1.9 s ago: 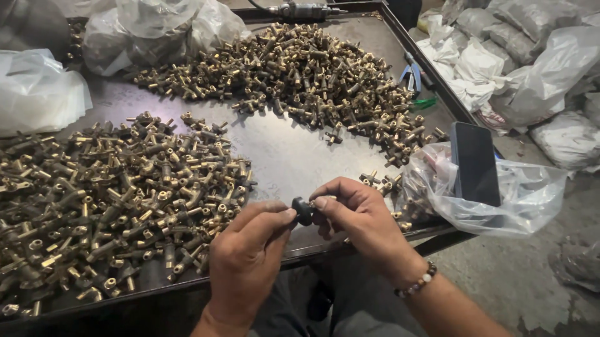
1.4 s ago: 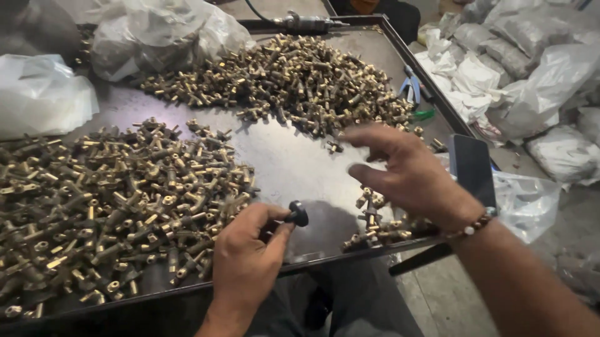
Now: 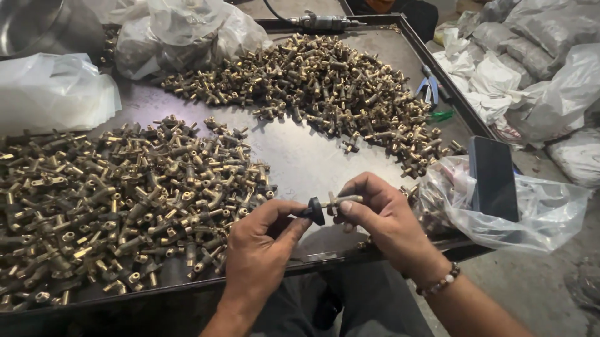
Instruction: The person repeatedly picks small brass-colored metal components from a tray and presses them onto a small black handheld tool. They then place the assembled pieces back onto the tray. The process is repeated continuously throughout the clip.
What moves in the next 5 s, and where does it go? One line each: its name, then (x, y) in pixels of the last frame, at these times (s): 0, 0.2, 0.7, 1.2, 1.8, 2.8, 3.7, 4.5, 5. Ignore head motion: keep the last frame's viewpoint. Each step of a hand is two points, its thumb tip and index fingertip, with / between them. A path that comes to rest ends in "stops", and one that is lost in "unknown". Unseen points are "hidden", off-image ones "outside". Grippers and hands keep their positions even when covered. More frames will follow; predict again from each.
black round knob tool: (315, 212) (314, 212) (309, 222) (329, 236) (341, 271) (298, 274) (318, 246) (319, 267) (332, 274)
small brass valve: (339, 203) (339, 208) (330, 220) (345, 236) (363, 268) hidden hidden hidden hidden
small brass valve: hidden hidden hidden hidden hidden hidden (352, 227) (338, 268) (348, 273)
left hand: (307, 221)/(305, 211) (307, 223)/(305, 211) (296, 217)/(301, 213) (302, 248)/(316, 233) (325, 283)/(328, 263) (280, 289)/(284, 272) (304, 259)/(304, 241) (302, 269)/(308, 261) (312, 290)/(316, 276)
right hand: (346, 205)/(342, 197) (347, 210)/(343, 205) (333, 232)/(334, 221) (348, 233)/(341, 235) (368, 283)/(369, 263) (367, 218)/(346, 191) (361, 228)/(354, 220) (351, 283)/(348, 269) (358, 270)/(352, 270)

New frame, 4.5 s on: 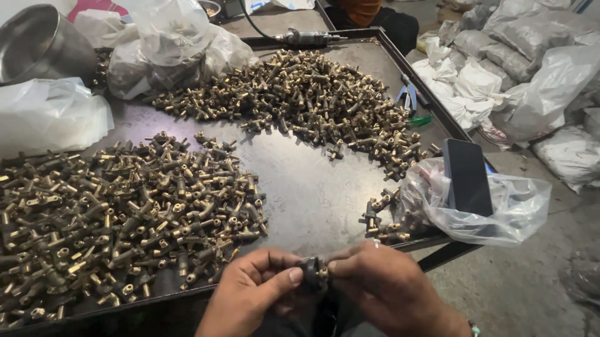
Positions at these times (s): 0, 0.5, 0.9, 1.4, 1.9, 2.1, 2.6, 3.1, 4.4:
black round knob tool: (311, 272) (322, 278) (291, 282) (306, 286) (316, 270) (330, 272) (326, 281) (316, 311) (297, 285)
small brass valve: (327, 271) (339, 276) hidden hidden hidden hidden hidden hidden hidden
small brass valve: hidden hidden hidden hidden (356, 248) (354, 260) (349, 272) (339, 312) hidden
left hand: (294, 275)/(300, 267) (303, 295)/(306, 280) (277, 298)/(274, 280) (292, 304)/(288, 287) (301, 289)/(300, 268) (315, 291)/(312, 274) (313, 299)/(311, 280) (300, 314)/(303, 302) (282, 305)/(282, 290)
right hand: (340, 286)/(336, 272) (348, 273)/(343, 273) (327, 198)/(325, 138) (372, 211)/(360, 205) (358, 257)/(354, 243) (363, 262)/(349, 261) (362, 270)/(348, 273) (339, 323)/(332, 308) (376, 203)/(379, 197)

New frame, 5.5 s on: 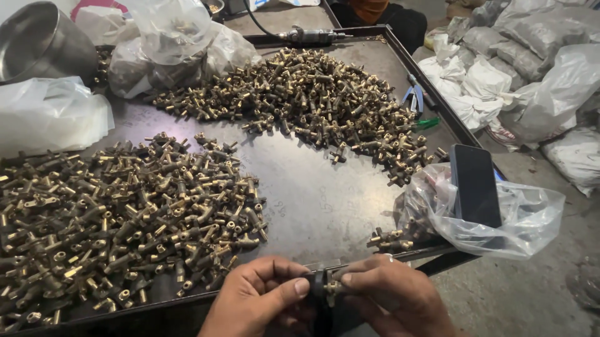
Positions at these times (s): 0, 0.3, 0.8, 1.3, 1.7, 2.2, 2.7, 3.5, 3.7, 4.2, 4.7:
black round knob tool: (318, 286) (324, 276) (294, 271) (312, 279) (317, 277) (321, 255) (321, 252) (324, 270) (329, 274) (299, 272) (312, 273)
small brass valve: (337, 286) (346, 274) (279, 208) hidden hidden hidden hidden hidden hidden hidden hidden
small brass valve: hidden hidden hidden hidden (364, 218) (356, 224) (341, 249) (341, 269) (348, 271) hidden hidden
left hand: (301, 286)/(307, 277) (306, 293)/(306, 273) (279, 290)/(279, 273) (300, 292)/(296, 277) (303, 291)/(301, 270) (307, 269)/(304, 255) (311, 265)/(306, 249) (310, 281)/(309, 264) (314, 291)/(320, 277) (282, 289)/(285, 273) (297, 287)/(297, 272)
right hand: (351, 303)/(348, 285) (354, 283)/(346, 265) (338, 215)/(328, 177) (390, 234)/(387, 224) (363, 217)/(365, 209) (372, 215)/(360, 210) (358, 245)/(345, 246) (352, 264)/(344, 269) (354, 262)/(345, 280) (320, 202)/(316, 158) (357, 218)/(362, 210)

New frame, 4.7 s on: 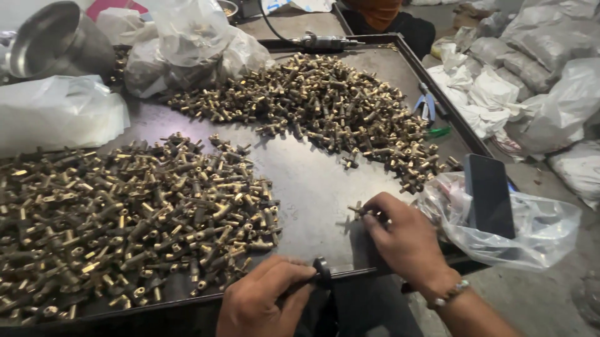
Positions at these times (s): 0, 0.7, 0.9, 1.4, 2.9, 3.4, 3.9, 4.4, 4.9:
black round knob tool: (322, 272) (332, 242) (329, 242) (325, 246) (307, 251) (306, 252) (248, 251) (200, 252) (201, 261)
small brass valve: (367, 213) (351, 235) (349, 240) (345, 240) hidden hidden hidden hidden hidden
handful of brass valves: hidden hidden hidden (375, 143) (362, 137) (357, 160) (368, 194) stops
large pile of brass valves: (129, 227) (129, 227) (129, 227) (129, 227) (129, 227) (129, 227) (129, 227) (84, 230) (72, 233)
left hand: (305, 286)/(307, 271) (320, 253)/(321, 239) (319, 254)/(318, 237) (312, 245)/(315, 240) (295, 266)/(297, 256) (295, 268)/(298, 256) (237, 263)/(229, 256) (198, 272)/(185, 260) (197, 275)/(183, 269)
right hand: (364, 220)/(369, 212) (363, 227)/(350, 242) (360, 231)/(348, 251) (347, 249)/(335, 240) (329, 126)/(345, 92) (331, 160)/(330, 129) (288, 253)/(284, 177) (237, 283)/(193, 195) (181, 260)/(133, 180)

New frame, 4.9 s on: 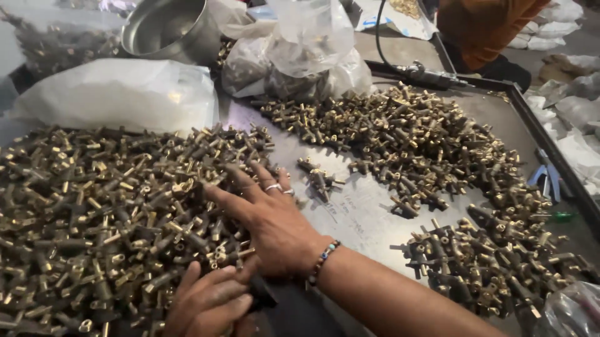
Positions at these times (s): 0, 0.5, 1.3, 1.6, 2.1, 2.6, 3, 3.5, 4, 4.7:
black round knob tool: (261, 293) (267, 294) (247, 272) (234, 267) (277, 286) (372, 320) (404, 302) (424, 306) (424, 309) (418, 285)
large pile of brass valves: (131, 229) (131, 226) (128, 221) (148, 211) stops
small brass valve: hidden hidden hidden hidden hidden (429, 267) (435, 276) (425, 298) (423, 300) (421, 279)
left hand: (253, 308)/(242, 301) (260, 308)/(244, 300) (239, 287)/(224, 280) (224, 281)/(213, 271) (266, 299)/(257, 288) (371, 321)/(370, 307) (392, 306)/(389, 288) (409, 311)/(406, 294) (411, 315)/(409, 295) (403, 297)/(408, 278)
right hand: (237, 284)/(205, 186) (280, 194)/(294, 142) (273, 230)/(289, 189) (286, 253)/(304, 197) (410, 271)/(411, 238) (416, 279)/(431, 260) (437, 291)/(433, 280) (430, 315)/(421, 297) (425, 315)/(416, 300) (424, 289)/(416, 275)

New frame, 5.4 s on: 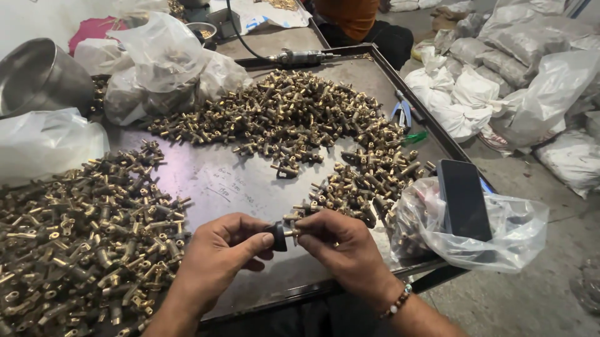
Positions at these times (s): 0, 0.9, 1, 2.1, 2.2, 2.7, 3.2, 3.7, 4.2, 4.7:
black round knob tool: (278, 236) (291, 234) (284, 243) (272, 225) (268, 224) (266, 219) (269, 220) (277, 228) (284, 234) (275, 231)
small brass valve: (295, 221) (295, 221) (295, 221) (295, 221) (295, 221) (290, 213) (298, 218) (295, 225) (298, 231) (296, 188)
left hand: (267, 238)/(271, 234) (280, 242)/(280, 231) (269, 237)/(275, 236) (265, 234)/(261, 224) (260, 233)/(257, 220) (259, 228)/(255, 216) (261, 230)/(258, 217) (268, 235)/(265, 222) (273, 240)/(276, 228) (266, 239)/(262, 234)
right hand: (301, 241)/(299, 230) (308, 240)/(301, 234) (302, 248)/(298, 236) (261, 189)/(258, 143) (282, 189)/(278, 169) (293, 210)/(296, 200) (312, 217)/(304, 220) (306, 225)/(296, 224) (303, 233)/(307, 231) (320, 193)/(313, 200)

